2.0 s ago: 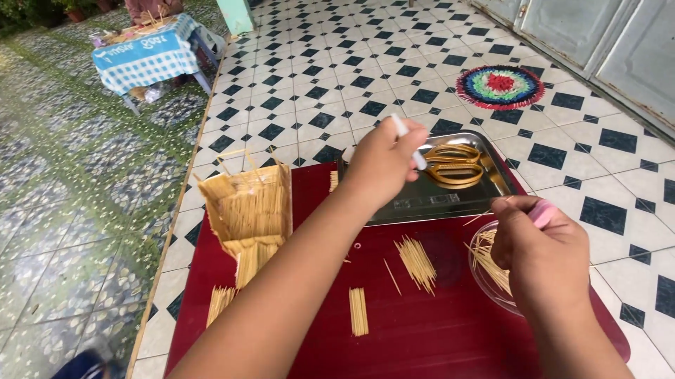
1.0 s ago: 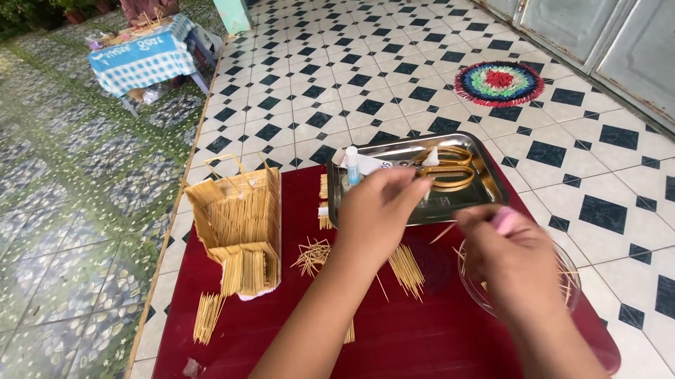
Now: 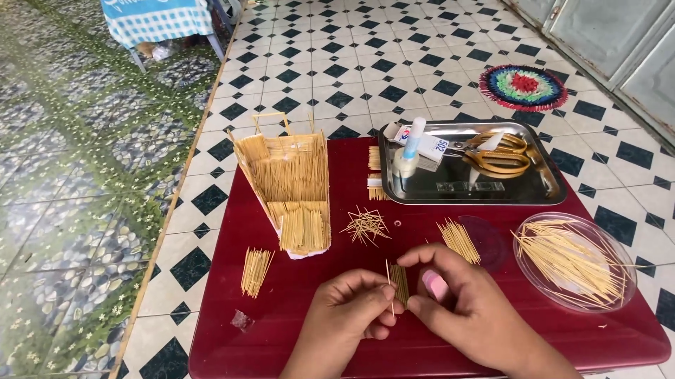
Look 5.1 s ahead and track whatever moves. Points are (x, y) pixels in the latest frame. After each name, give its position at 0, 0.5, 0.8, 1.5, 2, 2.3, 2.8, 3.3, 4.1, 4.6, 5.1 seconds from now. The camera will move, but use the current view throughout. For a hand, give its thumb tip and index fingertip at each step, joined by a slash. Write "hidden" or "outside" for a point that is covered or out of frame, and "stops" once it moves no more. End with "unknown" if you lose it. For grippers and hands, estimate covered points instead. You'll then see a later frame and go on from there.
pink nail file: (435, 283) (426, 299) (428, 299) (430, 296) (432, 296) (441, 298) (421, 240) (397, 209) (573, 251) (564, 253) (571, 249)
wooden toothpick: (389, 286) (394, 292) (396, 294) (394, 293) (392, 292) (390, 286) (390, 237) hidden hidden hidden hidden
left hand: (391, 291)/(396, 294) (398, 293)/(398, 299) (399, 296)/(399, 304) (397, 294)/(397, 303) (394, 292)/(396, 301) (385, 286)/(389, 294) (358, 263)/(369, 261) (349, 267)/(363, 262) (352, 269)/(364, 266) stops
right hand: (411, 301)/(398, 268) (390, 340)/(385, 256) (395, 332)/(389, 266) (403, 328)/(393, 270) (406, 320)/(397, 270) (405, 301)/(404, 277) (406, 242)/(407, 247) (386, 217)/(397, 234) (553, 252)/(570, 261) (551, 254)/(574, 283) (562, 251)/(583, 281)

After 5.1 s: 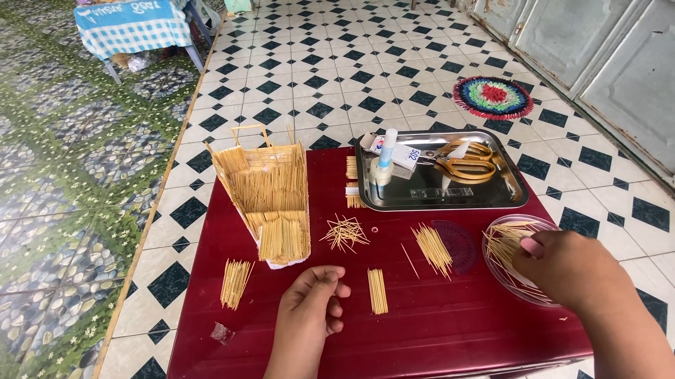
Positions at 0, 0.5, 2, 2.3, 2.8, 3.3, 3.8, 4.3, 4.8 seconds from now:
pink nail file: (530, 246) (525, 249) (424, 271) (410, 283) (537, 230) (402, 284) (396, 284) (404, 261) (413, 257)
wooden toothpick: hidden hidden (386, 275) (371, 284) (357, 281) (380, 293) (382, 301) (383, 302) (383, 295)
left hand: (333, 275)/(346, 272) (334, 275)/(347, 272) (378, 294)/(387, 283) (374, 290)/(381, 289) (361, 281)/(367, 282) (384, 301)/(386, 300) (385, 304)/(389, 309) (383, 304)/(393, 307) (383, 301)/(386, 311)
right hand: (523, 248)/(542, 276) (515, 250)/(533, 277) (394, 285)/(390, 291) (378, 294)/(373, 306) (518, 229)/(532, 253) (414, 294)/(405, 304) (407, 292)/(413, 313) (405, 270)/(415, 294) (420, 265)/(398, 264)

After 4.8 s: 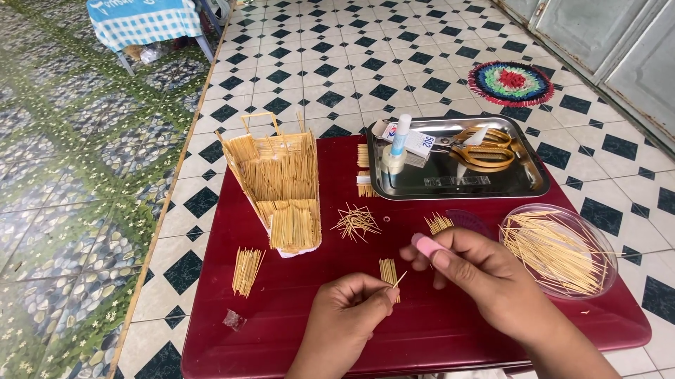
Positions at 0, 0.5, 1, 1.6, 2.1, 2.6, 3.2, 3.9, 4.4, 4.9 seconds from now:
pink nail file: (427, 246) (403, 290) (418, 252) (418, 255) (432, 283) (429, 286) (424, 287) (427, 285) (431, 283) (438, 278)
wooden toothpick: (395, 285) (398, 303) (397, 294) (393, 297) (392, 289) (396, 292) (397, 293) (396, 290) (384, 275) (385, 280)
left hand: (396, 291)/(399, 301) (404, 301)/(402, 308) (403, 298)/(406, 308) (399, 298)/(407, 307) (395, 289)/(401, 296) (400, 294)/(402, 304) (403, 292)/(404, 302) (398, 288)/(401, 299) (389, 282)/(392, 287) (393, 284)/(389, 295)
right hand: (435, 255)/(412, 253) (411, 292)/(409, 311) (420, 260)/(424, 278) (421, 264)/(419, 277) (399, 332)/(388, 255) (399, 326)/(386, 268) (400, 326)/(389, 270) (401, 324)/(387, 262) (393, 303)/(398, 293) (407, 288)/(405, 295)

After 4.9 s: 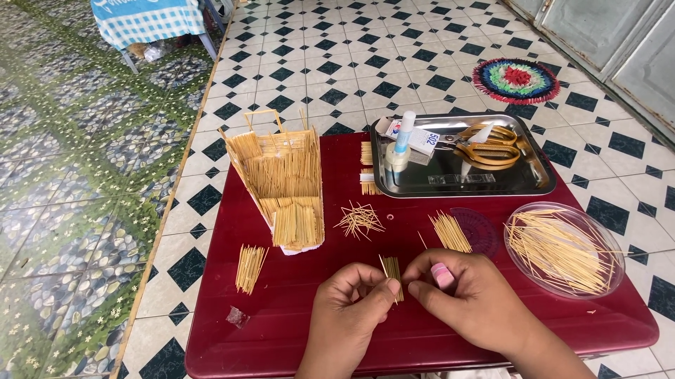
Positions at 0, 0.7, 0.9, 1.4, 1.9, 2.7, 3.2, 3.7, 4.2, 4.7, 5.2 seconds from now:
pink nail file: (442, 276) (443, 272) (443, 271) (435, 282) (433, 280) (439, 282) (431, 293) stops
wooden toothpick: (388, 278) (387, 278) (387, 277) (387, 274) (388, 276) (387, 283) (397, 300) (397, 297) stops
left hand: (396, 282)/(392, 293) (392, 281)/(397, 292) (393, 280)/(396, 290) (394, 280)/(395, 284) (396, 281)/(398, 286) (396, 284)/(393, 292) (405, 299)/(401, 304) (402, 296)/(406, 301) (404, 296)/(402, 300) (403, 294)/(406, 299) (404, 294)/(400, 302)
right hand: (411, 286)/(408, 293) (413, 279)/(405, 278) (414, 279)/(403, 277) (396, 301)/(397, 303) (396, 296)/(404, 305) (401, 329)/(390, 256) (396, 341)/(383, 269) (398, 333)/(385, 269) stops

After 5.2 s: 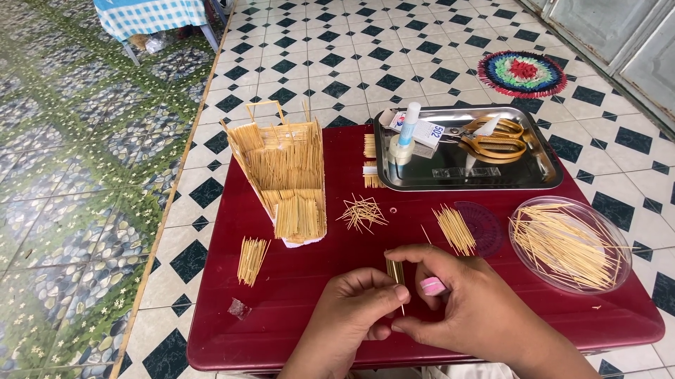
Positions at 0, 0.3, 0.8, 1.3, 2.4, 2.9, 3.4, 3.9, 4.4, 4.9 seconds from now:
pink nail file: (432, 285) (432, 286) (429, 275) (425, 273) (534, 223) (432, 265) (421, 251) (414, 278) (433, 238) (408, 277)
wooden toothpick: (399, 288) (398, 289) (402, 273) (403, 272) hidden hidden hidden hidden hidden hidden
wooden toothpick: hidden hidden hidden hidden (492, 218) (388, 270) (405, 290) (405, 292) (401, 292) (393, 276)
left hand: (407, 288)/(403, 296) (406, 287)/(404, 295) (380, 270)/(387, 266) (368, 261)/(380, 257) (376, 266)/(390, 263) (393, 274)/(400, 277) (413, 298)/(411, 298) (410, 294)/(413, 302) (407, 293)/(415, 299) (402, 279)/(397, 296)
right hand: (398, 324)/(388, 260) (400, 324)/(388, 258) (398, 310)/(398, 245) (400, 303)/(396, 240) (502, 236)/(493, 242) (424, 259)/(421, 276) (421, 257)/(435, 285) (418, 285)/(423, 304) (432, 244)/(429, 264) (411, 285)/(410, 304)

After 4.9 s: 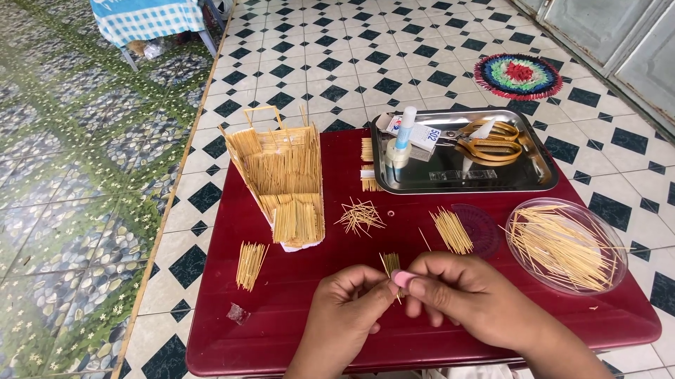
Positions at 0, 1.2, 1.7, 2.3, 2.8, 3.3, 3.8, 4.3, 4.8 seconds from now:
pink nail file: (405, 279) (421, 254) (437, 261) (430, 281) (428, 283) stops
wooden toothpick: (390, 278) (397, 294) (391, 288) stops
left hand: (400, 281)/(395, 298) (399, 296)/(410, 306) (393, 291)/(403, 298) (401, 285)/(413, 292) (402, 286)/(404, 297) (400, 286)/(404, 293) (405, 286)/(400, 297) (399, 286)/(405, 294) (402, 286)/(399, 296)
right hand: (409, 287)/(408, 306) (416, 255)/(446, 282) (423, 282)/(419, 265) (399, 325)/(388, 255) (400, 322)/(385, 261) stops

